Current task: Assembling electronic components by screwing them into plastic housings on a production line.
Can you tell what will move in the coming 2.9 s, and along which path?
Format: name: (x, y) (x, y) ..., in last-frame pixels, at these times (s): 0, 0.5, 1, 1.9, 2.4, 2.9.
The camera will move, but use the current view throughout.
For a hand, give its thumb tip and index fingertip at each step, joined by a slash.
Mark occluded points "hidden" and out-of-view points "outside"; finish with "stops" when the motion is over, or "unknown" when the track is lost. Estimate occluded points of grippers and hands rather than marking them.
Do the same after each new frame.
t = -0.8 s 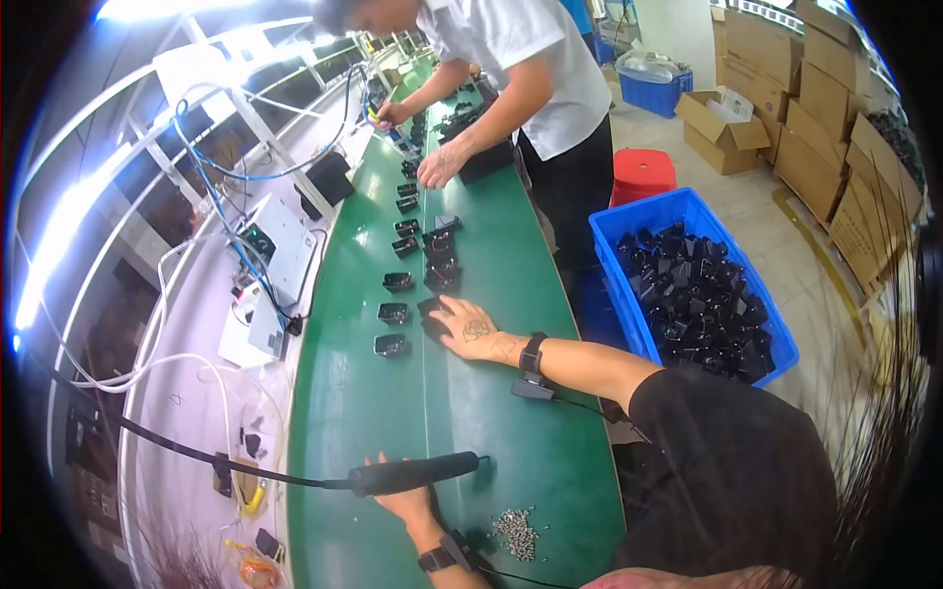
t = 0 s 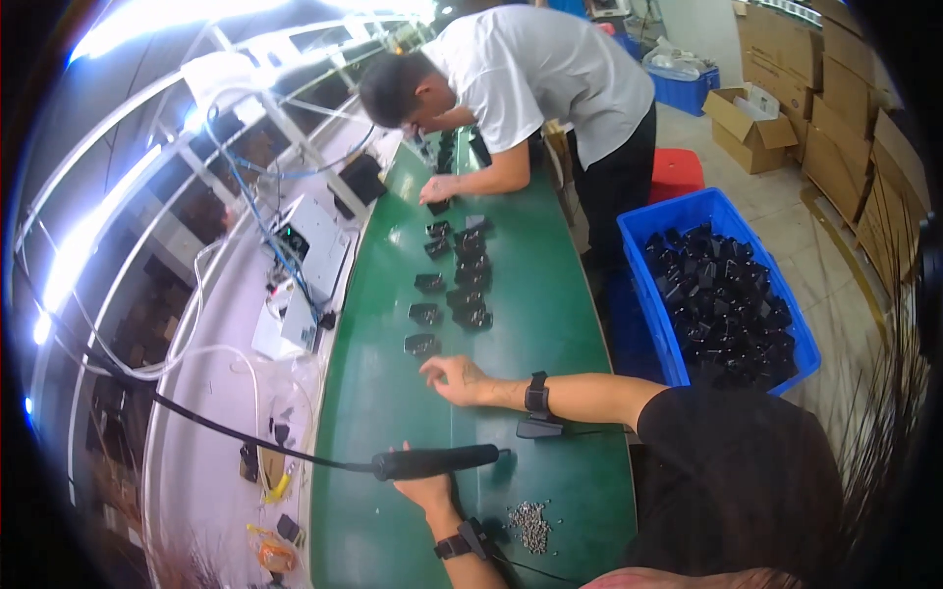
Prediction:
black plastic housing: (421, 345) (421, 345) (415, 342) (419, 340) (416, 339) (433, 380)
left hand: (431, 451)/(404, 443) (435, 445)/(412, 432) (447, 441)/(432, 428) (448, 439)/(435, 429) (434, 444)/(418, 436) (570, 509)/(551, 504)
right hand: (437, 380)/(424, 369) (449, 390)/(437, 376) (416, 360)/(399, 312) (422, 351)/(400, 319) (430, 348)/(396, 327) (449, 385)/(406, 375)

